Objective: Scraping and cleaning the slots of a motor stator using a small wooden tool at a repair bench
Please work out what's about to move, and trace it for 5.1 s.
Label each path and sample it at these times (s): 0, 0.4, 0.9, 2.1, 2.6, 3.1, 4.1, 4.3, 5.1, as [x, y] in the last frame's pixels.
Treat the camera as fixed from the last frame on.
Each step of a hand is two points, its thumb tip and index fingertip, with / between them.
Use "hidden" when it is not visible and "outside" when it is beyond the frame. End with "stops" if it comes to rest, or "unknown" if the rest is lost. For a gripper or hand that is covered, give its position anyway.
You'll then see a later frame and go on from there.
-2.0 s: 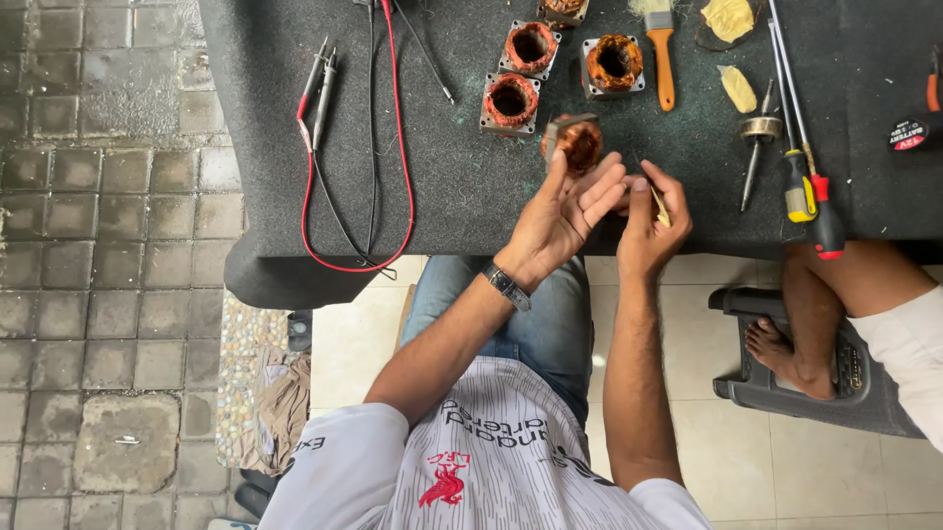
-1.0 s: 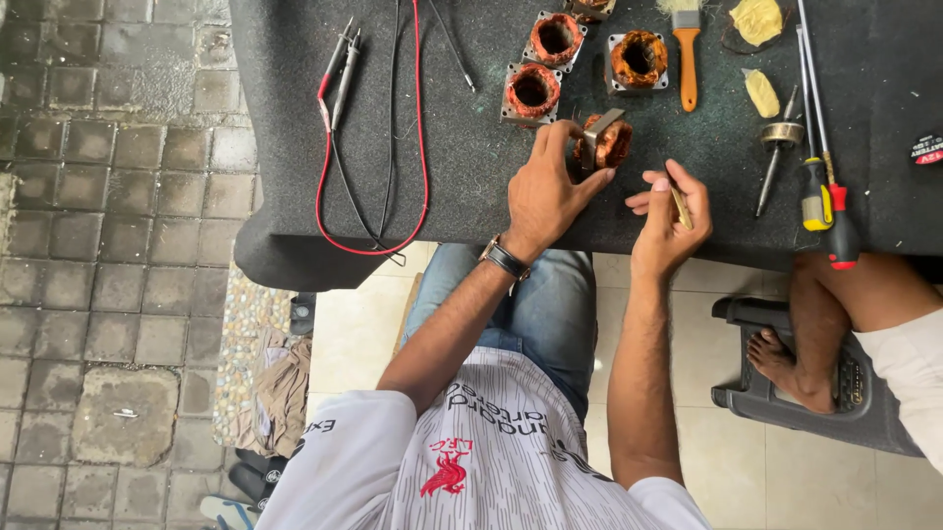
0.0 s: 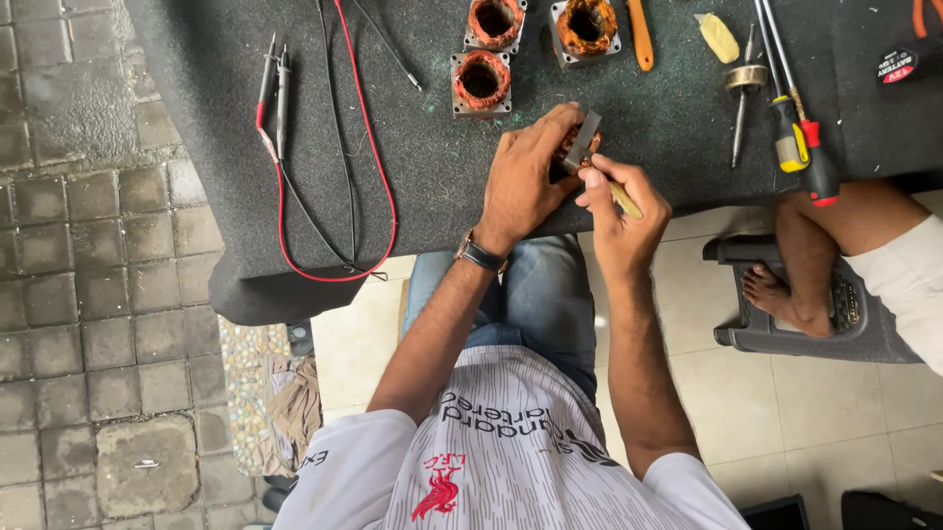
right hand: [594, 171]/[594, 161] [612, 164]/[607, 164] [608, 175]/[600, 180] [605, 159]/[604, 177] [596, 179]/[596, 196] [604, 150]/[603, 166] [605, 147]/[604, 167] [590, 172]/[589, 193] [595, 159]/[592, 180]

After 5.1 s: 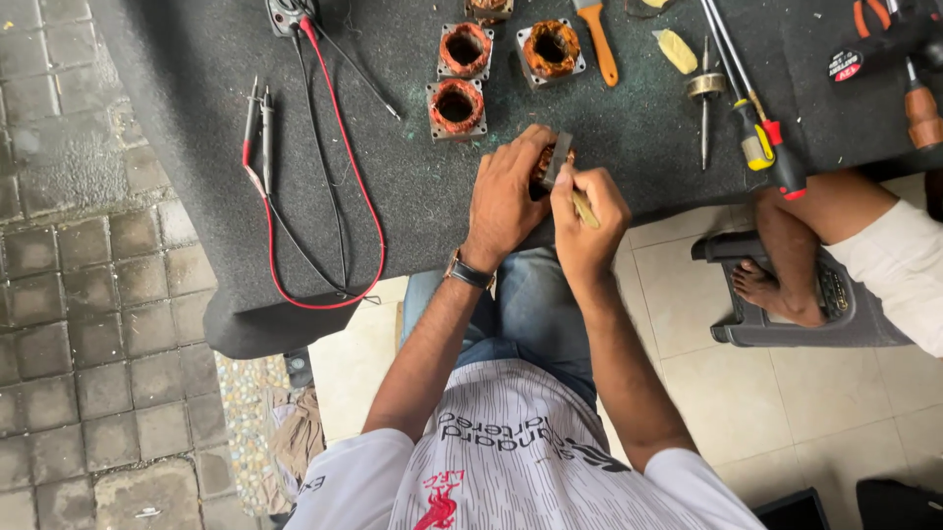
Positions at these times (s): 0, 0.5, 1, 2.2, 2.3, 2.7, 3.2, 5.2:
motor stator with dark copper windings: [554, 160] [551, 159] [551, 161] [548, 158] [547, 159] [547, 159] [551, 161] outside
small scraper blade with pale wooden handle: [579, 203] [582, 182] [577, 205] [581, 192] [582, 177] [584, 173] [577, 201] [606, 166]
left hand: [561, 190]/[553, 136] [560, 190]/[553, 134] [558, 191]/[553, 135] [558, 191]/[552, 134] [559, 192]/[551, 131] [555, 191]/[551, 125] [557, 191]/[552, 125] outside
right hand: [566, 171]/[566, 191] [570, 152]/[571, 169] [564, 173]/[566, 195] [570, 162]/[569, 180] [572, 148]/[568, 164] [572, 145]/[573, 163] [567, 170]/[566, 188] [588, 143]/[592, 140]

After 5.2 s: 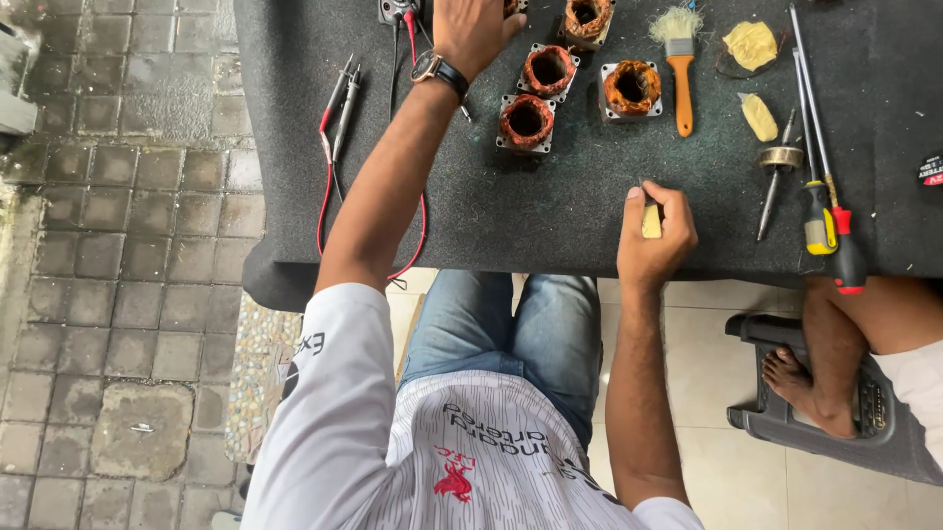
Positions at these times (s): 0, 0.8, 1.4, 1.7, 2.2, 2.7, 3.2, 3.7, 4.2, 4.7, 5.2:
motor stator with dark copper windings: [511, 7] [472, 38] stops
motor stator with red-orange windings: [525, 124] [518, 145] [525, 163] [550, 193] [557, 192] stops
small scraper blade with pale wooden handle: [651, 216] [647, 223] [643, 224] [655, 215] [593, 257] [585, 236] [579, 252] [585, 232] [582, 246] [584, 243] [582, 234]
left hand: [524, 18]/[495, 4] [542, 192]/[522, 111] [549, 212]/[538, 120] [580, 238]/[571, 159] [572, 232]/[572, 162] [570, 233]/[574, 162] [572, 236]/[576, 164] [574, 231]/[574, 166] stops
right hand: [640, 190]/[645, 189] [633, 198]/[641, 195] [629, 199]/[636, 196] [637, 200]/[653, 185] [583, 236]/[573, 230] [575, 212]/[561, 211] [571, 231]/[559, 225] [576, 206]/[564, 201] [575, 216]/[563, 216] [573, 214]/[564, 213] [572, 203]/[563, 211]

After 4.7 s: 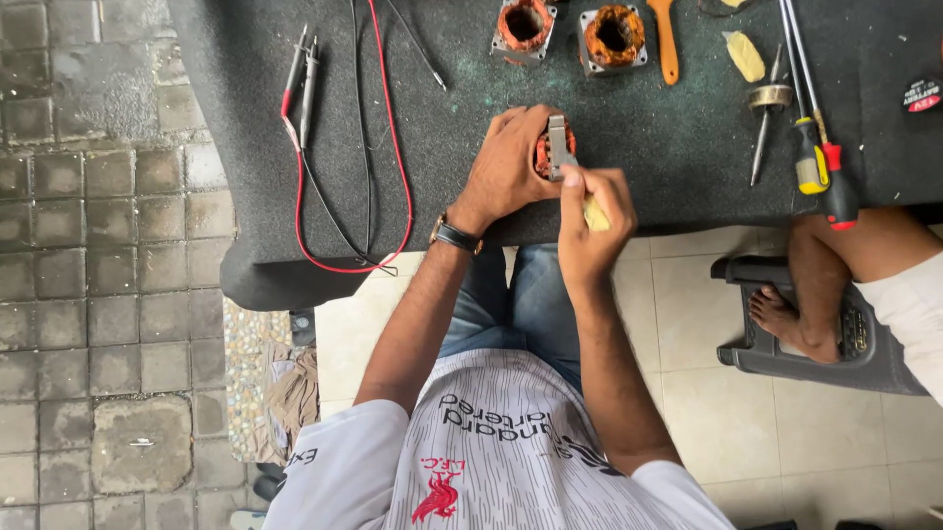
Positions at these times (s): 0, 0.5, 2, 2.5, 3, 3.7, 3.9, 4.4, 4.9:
small scraper blade with pale wooden handle: [588, 203] [585, 194] [580, 200] [581, 216] [576, 182] [584, 203] [584, 206] [587, 205] [587, 179]
right hand: [574, 173]/[564, 174] [572, 162]/[563, 171] [568, 167]/[560, 174] [565, 184]/[558, 193] [563, 152]/[556, 162] [570, 171]/[563, 181] [570, 174]/[561, 182] [573, 174]/[564, 184] [573, 151]/[565, 156]

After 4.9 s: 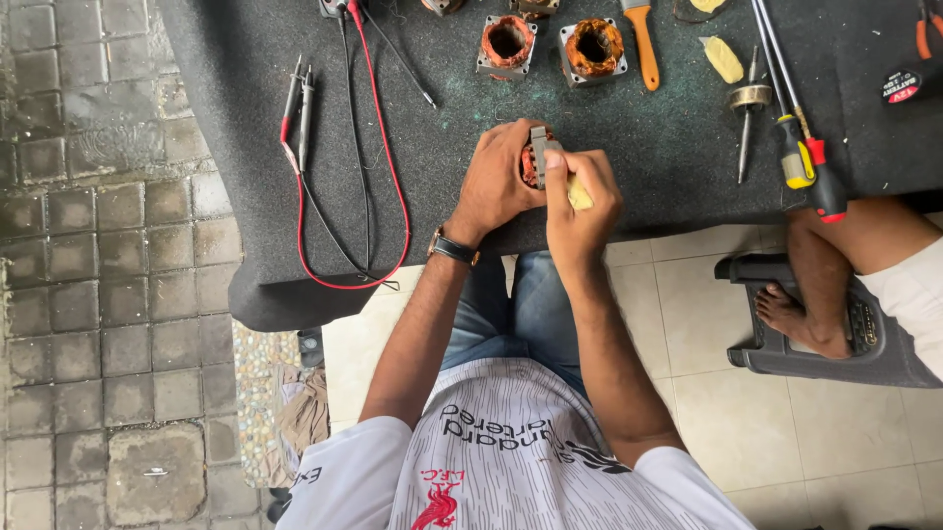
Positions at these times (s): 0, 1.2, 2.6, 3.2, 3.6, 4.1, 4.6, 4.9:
small scraper blade with pale wooden handle: [572, 183] [574, 191] [595, 180] [597, 200] [597, 202] [602, 198] [597, 178] [603, 195]
right hand: [556, 156]/[549, 162] [560, 161]/[552, 171] [574, 151]/[556, 157] [575, 170]/[558, 177] [574, 174]/[558, 181] [578, 172]/[563, 177] [576, 151]/[560, 157] [580, 167]/[564, 175]

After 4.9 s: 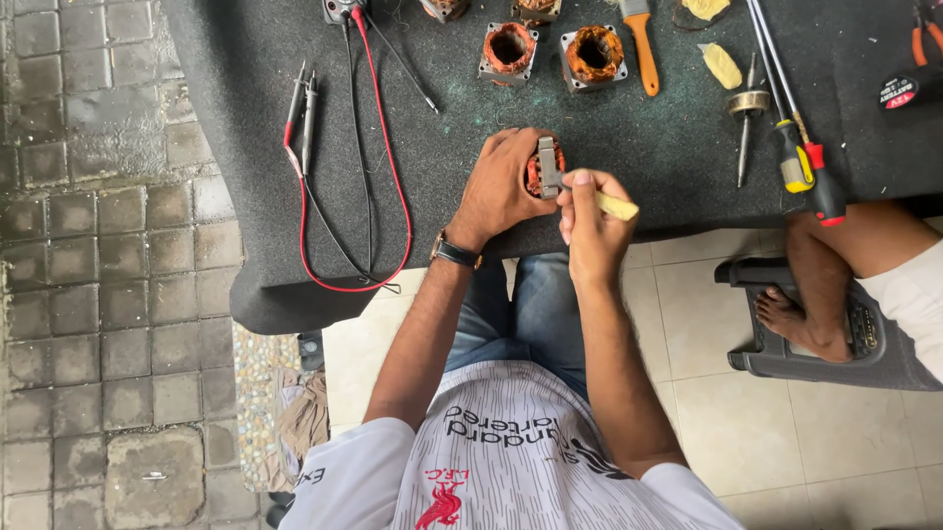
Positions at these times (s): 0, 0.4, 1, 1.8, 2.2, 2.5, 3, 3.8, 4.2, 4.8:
small scraper blade with pale wooden handle: [604, 202] [604, 203] [609, 165] [598, 182] [589, 191] [581, 201] [579, 196] [568, 209] [564, 219] [563, 206]
left hand: [558, 207]/[557, 138] [560, 203]/[557, 138] [566, 206]/[557, 139] [560, 202]/[565, 138] [550, 204]/[559, 148] stops
right hand: [582, 174]/[566, 182] [584, 176]/[568, 183] [596, 138]/[581, 146] [580, 161]/[572, 151] [571, 169]/[565, 157] [567, 174]/[560, 161] [569, 171]/[564, 157] [552, 181]/[547, 173] [550, 192]/[544, 185] [546, 178]/[543, 171]

